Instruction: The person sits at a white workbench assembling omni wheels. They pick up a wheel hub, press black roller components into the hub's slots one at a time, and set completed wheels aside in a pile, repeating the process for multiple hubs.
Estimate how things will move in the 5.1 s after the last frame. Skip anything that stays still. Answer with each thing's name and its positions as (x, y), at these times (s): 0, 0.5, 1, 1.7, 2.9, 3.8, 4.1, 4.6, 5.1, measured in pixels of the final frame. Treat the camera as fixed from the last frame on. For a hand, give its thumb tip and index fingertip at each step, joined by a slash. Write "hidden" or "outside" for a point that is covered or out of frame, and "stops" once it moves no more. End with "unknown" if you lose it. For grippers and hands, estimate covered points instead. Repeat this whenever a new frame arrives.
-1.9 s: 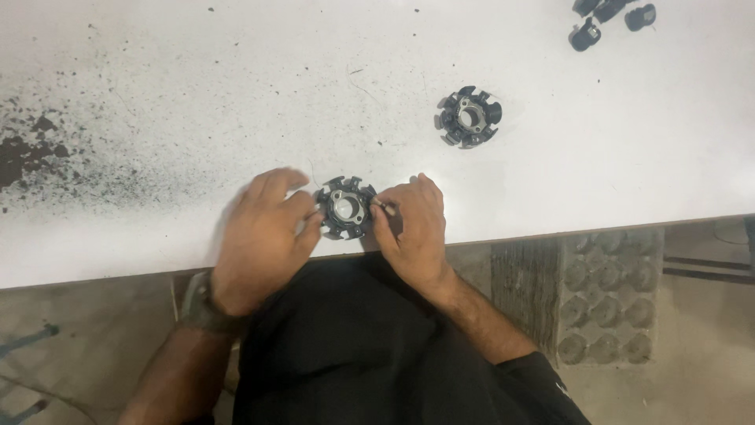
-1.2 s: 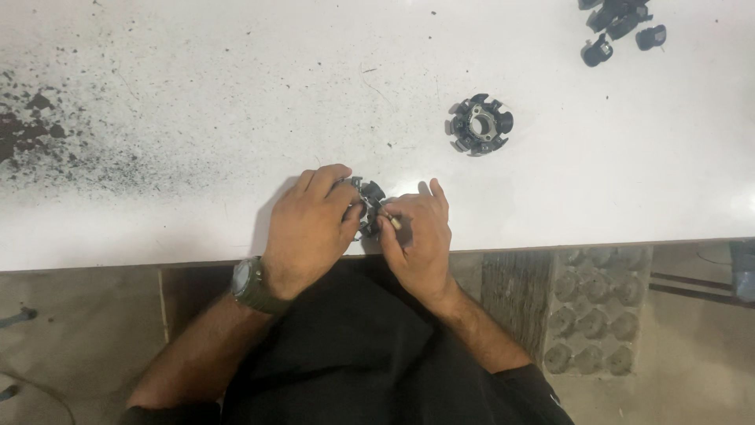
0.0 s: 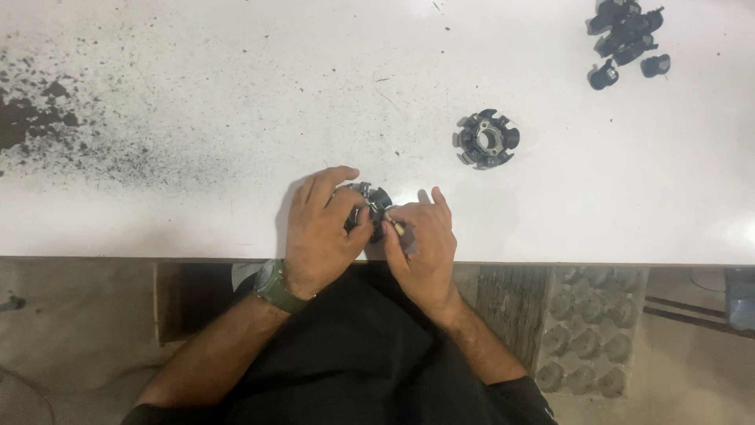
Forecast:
left hand: (363, 214)/(358, 206) (368, 219)/(367, 212) (364, 215)/(359, 208) (364, 221)/(362, 212) (363, 220)/(360, 208) (362, 220)/(356, 211) (359, 221)/(359, 210) (348, 211)/(344, 203) (355, 209)/(352, 197)

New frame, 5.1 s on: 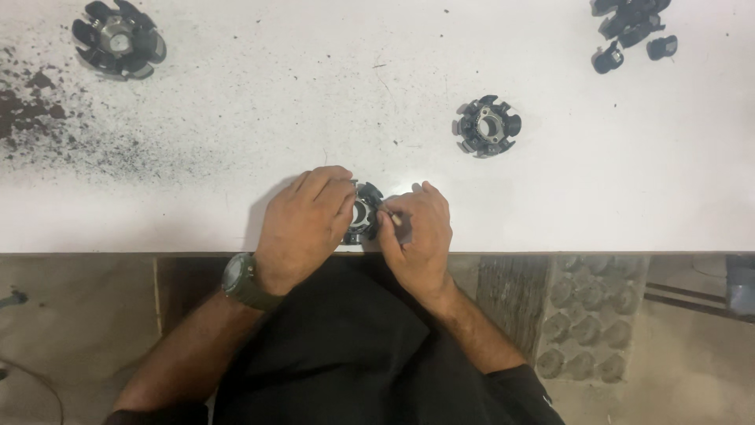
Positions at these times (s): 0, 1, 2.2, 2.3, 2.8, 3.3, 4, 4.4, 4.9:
black slotted wheel hub with metal center: (356, 213) (360, 218) (455, 178) (471, 175) (497, 161) stops
black slotted wheel hub with metal center: (118, 40) (118, 40) (136, 44) (188, 98) (348, 218) (349, 219) (355, 222) stops
small blade with taped grip: (394, 218) (385, 229) (478, 183) (494, 179) (389, 215) (386, 206) (390, 235) stops
left hand: (352, 200)/(350, 187) (344, 213)/(341, 205) (175, 71)/outside (225, 121)/(183, 24) (366, 238)/(345, 217) (284, 242)/(273, 226) (354, 223)/(352, 208) (357, 227)/(356, 216) (357, 217)/(349, 214)
right hand: (383, 213)/(391, 207) (373, 224)/(379, 215) (466, 178)/(475, 171) (482, 174)/(491, 167) (378, 217)/(387, 207) (376, 206)/(381, 197) (380, 231)/(385, 222) stops

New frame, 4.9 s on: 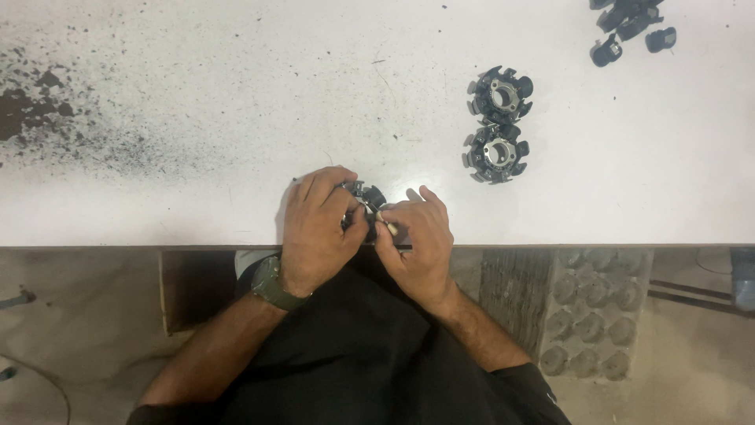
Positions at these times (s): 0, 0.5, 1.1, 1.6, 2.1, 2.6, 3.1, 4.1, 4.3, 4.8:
black slotted wheel hub with metal center: (495, 153) (495, 153) (495, 153) (495, 153) (495, 153) (495, 153) (495, 153) (514, 150) (503, 180) (521, 89)
black slotted wheel hub with metal center: (360, 213) (356, 213) (353, 214) (358, 218) (360, 217) (360, 217) (453, 177) (522, 147) (510, 177) (527, 84)
small blade with taped grip: (389, 227) (386, 223) (394, 212) (386, 224) (383, 229) (382, 229) (479, 180) (569, 207) (570, 210) (536, 187)
left hand: (358, 211)/(351, 208) (355, 211)/(347, 208) (348, 211)/(349, 197) (350, 204)/(349, 192) (346, 213)/(341, 202) (347, 214)/(343, 202) outside (524, 184)/(552, 117) (501, 222)/(532, 151) (536, 129)/(568, 29)
right hand: (380, 223)/(386, 214) (378, 222)/(381, 212) (383, 206)/(389, 202) (375, 222)/(380, 213) (372, 222)/(378, 217) (376, 223)/(376, 215) (469, 176)/(478, 170) (566, 210)/(590, 208) (569, 214)/(592, 211) (535, 194)/(548, 185)

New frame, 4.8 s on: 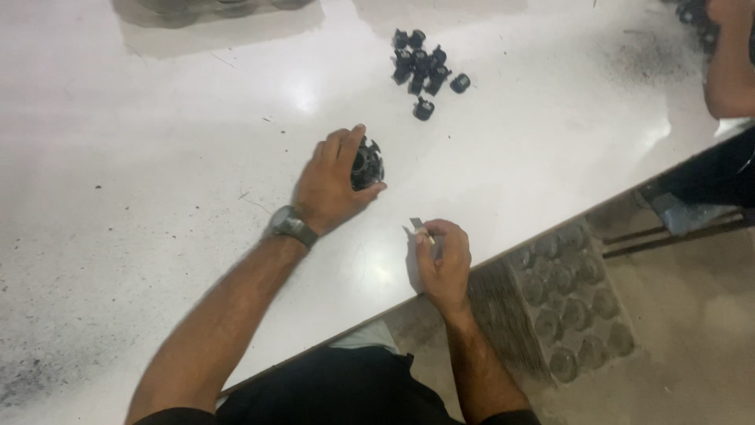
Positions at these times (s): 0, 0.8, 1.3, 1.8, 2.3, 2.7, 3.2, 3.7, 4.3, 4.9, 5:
black slotted wheel hub with metal center: (360, 166) (475, 162) (576, 111) (576, 111) (576, 111) (576, 111) (576, 111) (576, 111) hidden hidden hidden
black slotted wheel hub with metal center: (357, 170) (471, 166) (570, 117) (570, 117) (570, 117) (570, 117) (570, 117) (570, 117) (570, 117) hidden hidden
black slotted wheel hub with metal center: (361, 162) (481, 158) (583, 104) (583, 104) (583, 104) (583, 104) (583, 104) (583, 104) hidden hidden hidden
small blade with taped grip: (421, 229) (406, 194) (397, 172) (278, 188) (253, 309) (308, 267) (355, 260) (348, 259) (284, 291) (301, 292) (304, 305)
small black roller component: outside outside outside outside hidden hidden hidden (253, 292) (266, 317) (274, 318) (274, 317)
small black roller component: hidden hidden hidden outside outside (31, 275) (262, 268) stops
small black roller component: hidden hidden hidden outside outside (60, 210) (270, 242) stops
left hand: (389, 189)/(366, 115) (209, 292)/(194, 244) (84, 410)/(45, 383) outside outside (131, 231)/(74, 187) (280, 282)/(259, 226) (272, 292)/(244, 284) (275, 324)/(241, 303) (270, 340)/(259, 333) (272, 338)/(260, 327)
right hand: (423, 235)/(429, 223) (459, 157)/(457, 148) (406, 175)/(397, 161) (274, 188)/(269, 159) (253, 314)/(250, 318) (313, 274)/(306, 274) (356, 269)/(353, 265) (350, 272)/(357, 254) (281, 333)/(274, 303) (294, 335)/(293, 309) (303, 326)/(297, 317)

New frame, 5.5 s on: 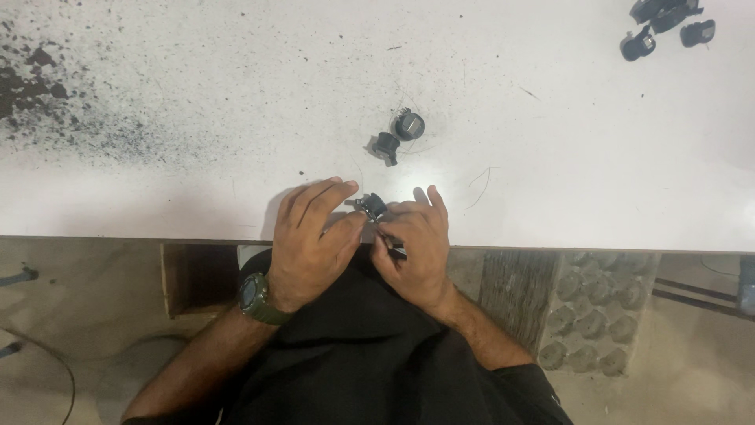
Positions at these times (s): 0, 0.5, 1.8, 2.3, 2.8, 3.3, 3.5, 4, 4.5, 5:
small blade with taped grip: (387, 237) (384, 240) (387, 241) (388, 242) (397, 215) (395, 186) (394, 187) (388, 190) (383, 189) (403, 214)
left hand: (359, 225)/(360, 215) (366, 222)/(365, 217) (356, 218)/(355, 215) (356, 221)/(357, 214) (341, 204)/(339, 183) (356, 210)/(353, 202) (350, 215)/(349, 211) (349, 219)/(348, 215) (356, 220)/(355, 211) (364, 222)/(357, 216)
right hand: (378, 233)/(384, 226) (377, 234)/(383, 227) (380, 235)/(385, 231) (381, 231)/(381, 229) (393, 223)/(384, 217) (370, 221)/(383, 195) (368, 223)/(381, 195) (365, 229)/(376, 202) (364, 234)/(372, 204) (394, 229)/(396, 221)

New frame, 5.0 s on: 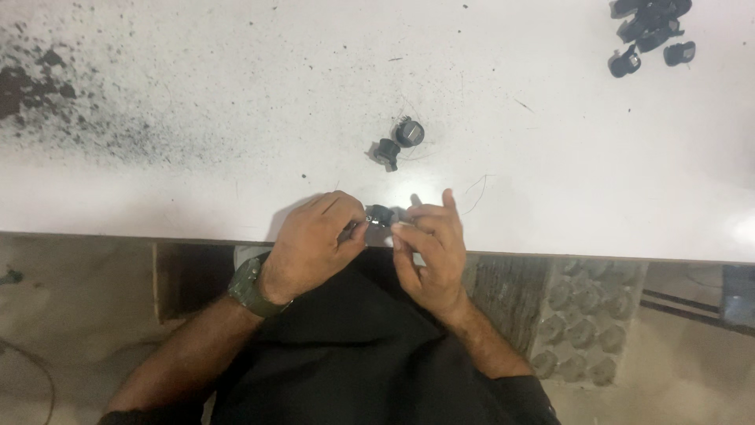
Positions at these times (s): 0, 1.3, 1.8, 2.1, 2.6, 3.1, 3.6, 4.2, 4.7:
small blade with taped grip: (402, 220) (455, 195) (384, 183) (383, 190) (387, 192) (379, 237) (375, 241) (376, 242) (376, 247)
small black roller component: (379, 215) (451, 179) (463, 170) stops
small black roller component: (387, 152) (389, 155) (349, 200) (359, 208) stops
left hand: (364, 226)/(357, 220) (372, 155)/(403, 135) (339, 214)/(344, 187) (357, 235)/(357, 195) (335, 237)/(333, 232) (350, 224)/(344, 215) (346, 231)/(344, 228) (346, 224)/(345, 218) (346, 226)/(350, 216)
right hand: (392, 234)/(396, 226) (450, 204)/(454, 197) (361, 228)/(372, 194) (365, 226)/(374, 201) (364, 230)/(380, 206) (372, 235)/(378, 224) (368, 235)/(373, 225) (368, 237)/(371, 230) (366, 236)/(367, 237)

